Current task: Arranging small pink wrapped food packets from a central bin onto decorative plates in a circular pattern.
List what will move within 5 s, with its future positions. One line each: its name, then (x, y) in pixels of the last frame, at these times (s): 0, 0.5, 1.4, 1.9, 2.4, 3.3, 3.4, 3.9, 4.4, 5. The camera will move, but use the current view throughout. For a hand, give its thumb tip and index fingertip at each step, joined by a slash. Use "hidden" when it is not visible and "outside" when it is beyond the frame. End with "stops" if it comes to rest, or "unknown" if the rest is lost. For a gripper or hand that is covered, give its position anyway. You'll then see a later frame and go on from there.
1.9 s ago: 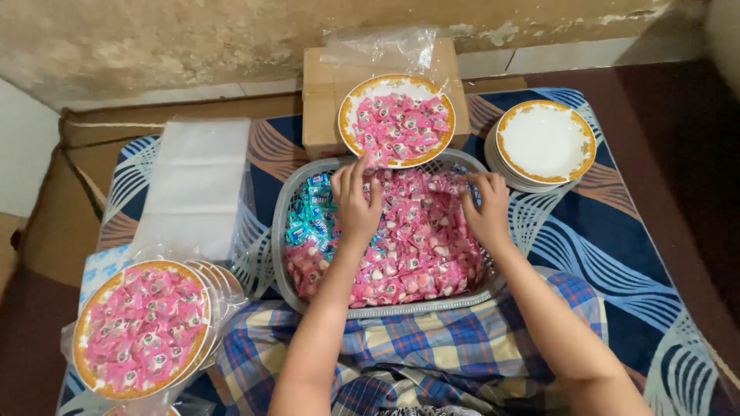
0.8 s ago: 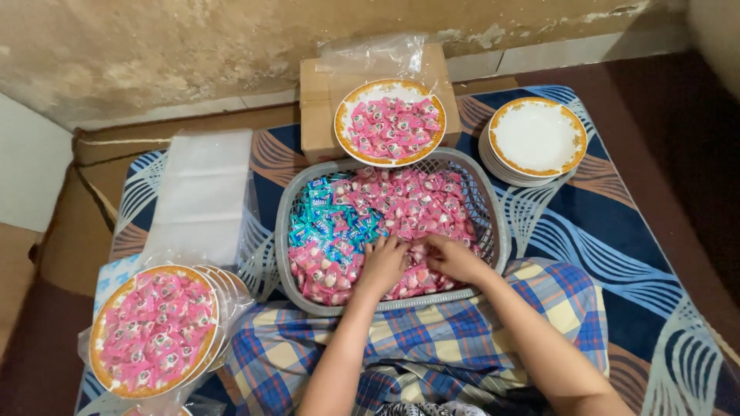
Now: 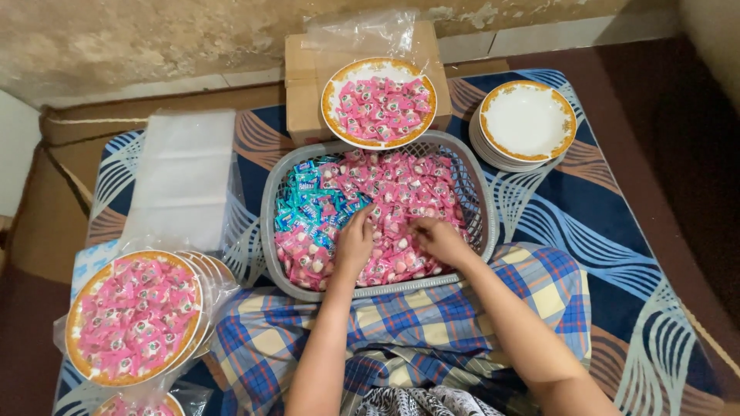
pink wrapped packet: (413, 230) (411, 227) (422, 146) (409, 173) (394, 132) hidden hidden hidden hidden hidden
pink wrapped packet: (375, 214) (372, 213) (366, 208) (359, 204) (357, 203) (350, 153) (349, 131) hidden hidden hidden
left hand: (368, 224)/(376, 206) (367, 221)/(371, 207) (364, 216)/(367, 206) (361, 215)/(362, 204) (353, 212)/(355, 202) (345, 158)/(332, 147) (349, 139)/(339, 130) (347, 161)/(337, 148) (389, 233)/(388, 216) (362, 210)/(356, 193)
right hand: (414, 245)/(406, 236) (413, 238)/(409, 227) (418, 145)/(418, 139) (405, 177)/(403, 171) (395, 144)/(385, 129) (411, 211)/(407, 200) (410, 212)/(406, 203) (415, 207)/(416, 193) (407, 233)/(397, 215) (422, 194)/(417, 191)

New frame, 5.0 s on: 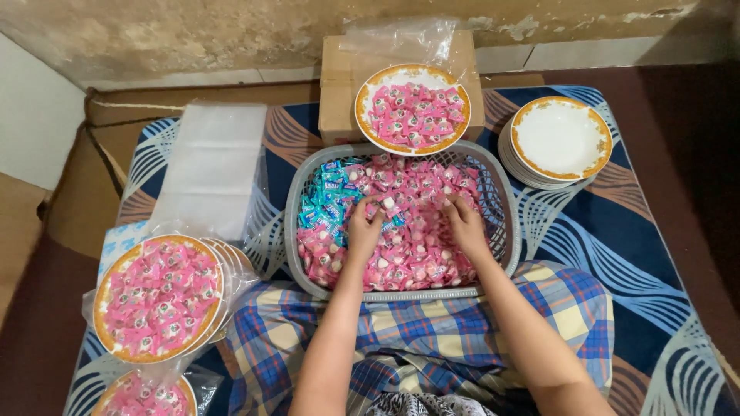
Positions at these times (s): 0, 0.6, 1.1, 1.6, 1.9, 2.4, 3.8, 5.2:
pink wrapped packet: (386, 205) (383, 205) (368, 198) (387, 115) (394, 113) hidden hidden hidden
pink wrapped packet: (442, 201) (453, 198) (450, 114) (443, 105) (421, 111) hidden hidden hidden
left hand: (385, 213)/(381, 196) (381, 215)/(386, 197) (377, 203)/(364, 189) (396, 119)/(390, 114) (403, 116)/(387, 107) (384, 96)/(386, 75) (401, 256)/(402, 239) (387, 237)/(384, 217)
right hand: (446, 203)/(441, 199) (458, 191)/(454, 192) (448, 121)/(446, 106) (439, 116)/(437, 98) (421, 118)/(416, 102) (412, 116)/(403, 109) (433, 253)/(432, 231) (449, 234)/(447, 219)

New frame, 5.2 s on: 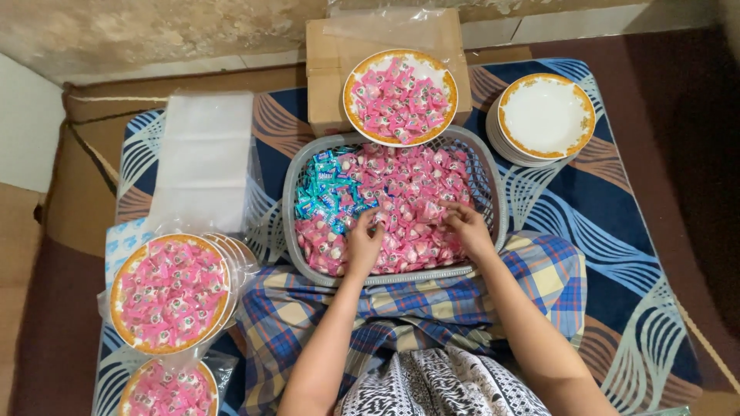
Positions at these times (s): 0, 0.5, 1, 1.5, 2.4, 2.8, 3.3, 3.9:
pink wrapped packet: (378, 218) (366, 148) (380, 94) (378, 87) hidden hidden hidden hidden
pink wrapped packet: (438, 211) (443, 153) (449, 114) hidden hidden hidden hidden hidden
pink wrapped packet: hidden hidden hidden hidden hidden (433, 208) (444, 195) (446, 197)
left hand: (384, 225)/(381, 206) (361, 154)/(357, 150) (380, 103)/(384, 96) (381, 97)/(377, 86) (406, 225)/(408, 201) (389, 228)/(398, 216) (379, 225)/(378, 201) (386, 223)/(380, 210)
right hand: (443, 219)/(441, 204) (455, 150)/(453, 149) (453, 115)/(453, 104) (436, 204)/(435, 197) (424, 229)/(419, 202) (424, 220)/(426, 199) (448, 202)/(443, 196) (444, 199)/(443, 198)

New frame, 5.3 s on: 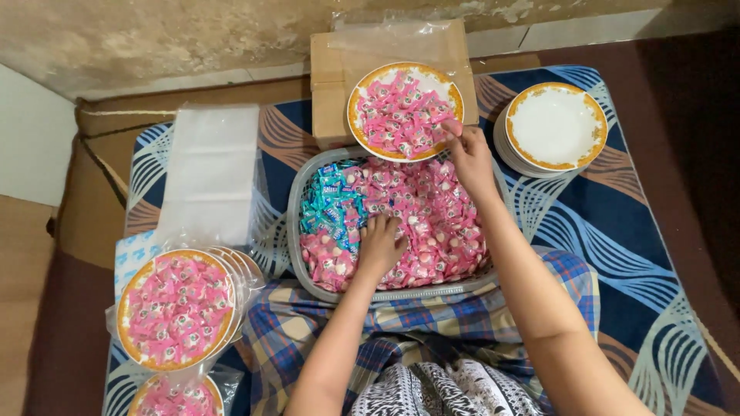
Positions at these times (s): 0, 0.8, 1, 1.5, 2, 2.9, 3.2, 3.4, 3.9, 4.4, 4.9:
pink wrapped packet: hidden (379, 219) (365, 201) (385, 154) (392, 126) hidden hidden hidden hidden hidden hidden
pink wrapped packet: hidden hidden hidden hidden (451, 219) (453, 164) (431, 105) (439, 106) hidden hidden hidden
pink wrapped packet: hidden hidden hidden hidden hidden hidden hidden (379, 226) (371, 130) (372, 117) hidden
left hand: (406, 240)/(399, 223) (386, 226)/(388, 214) (375, 209)/(361, 190) (384, 167)/(383, 154) (397, 136)/(397, 118) (394, 243)/(396, 231) (394, 240)/(395, 232) (385, 226)/(389, 214) (378, 137)/(369, 124) (383, 119)/(370, 110) (414, 238)/(417, 219)
right hand: (447, 134)/(445, 130) (459, 157)/(460, 135) (461, 200)/(462, 186) (442, 234)/(442, 218) (445, 232)/(444, 217) (457, 159)/(461, 151) (436, 111)/(428, 101) (441, 112)/(436, 95) (474, 161)/(473, 155) (450, 192)/(450, 184) (432, 231)/(429, 206)

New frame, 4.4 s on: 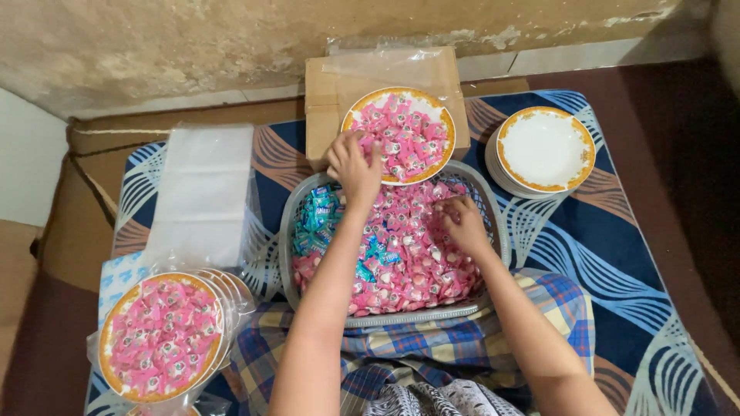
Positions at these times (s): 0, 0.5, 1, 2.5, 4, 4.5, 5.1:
pink wrapped packet: hidden hidden (429, 235) (411, 136) hidden hidden hidden
pink wrapped packet: hidden hidden hidden (381, 240) (397, 133) hidden hidden
left hand: (377, 144)/(364, 135) (408, 261)/(411, 241) (389, 246)/(391, 235) (387, 242)/(385, 234) (418, 152)/(411, 133) (420, 249)/(424, 235) (401, 264)/(400, 254)
right hand: (443, 215)/(443, 206) (427, 254)/(424, 228) (431, 237)/(429, 230) (411, 139)/(410, 131) (454, 247)/(450, 233) (439, 262)/(440, 229) (430, 271)/(423, 257)

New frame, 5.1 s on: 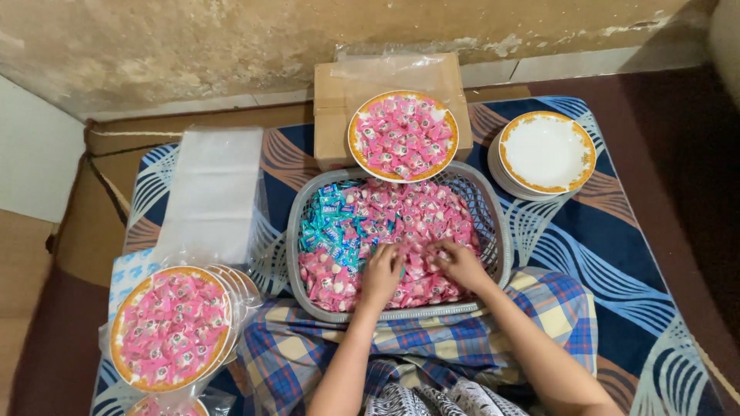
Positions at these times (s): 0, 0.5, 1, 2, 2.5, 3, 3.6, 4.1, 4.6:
pink wrapped packet: (430, 253) (430, 249) (438, 250) (457, 216) (439, 160) hidden hidden hidden hidden
pink wrapped packet: (399, 250) (369, 240) (370, 242) (362, 144) (371, 147) (368, 131) hidden hidden hidden
left hand: (404, 259)/(403, 248) (373, 245)/(373, 238) (375, 247)/(375, 241) (370, 163)/(369, 143) (378, 161)/(373, 139) (374, 133)/(364, 135) (418, 269)/(416, 245) (379, 254)/(377, 240) (369, 245)/(372, 236)
right hand: (432, 265)/(425, 251) (439, 243)/(430, 235) (442, 249)/(442, 229) (454, 220)/(456, 212) (438, 161)/(436, 150) (447, 232)/(444, 223) (425, 269)/(420, 239) (436, 256)/(434, 243) (449, 244)/(446, 228)

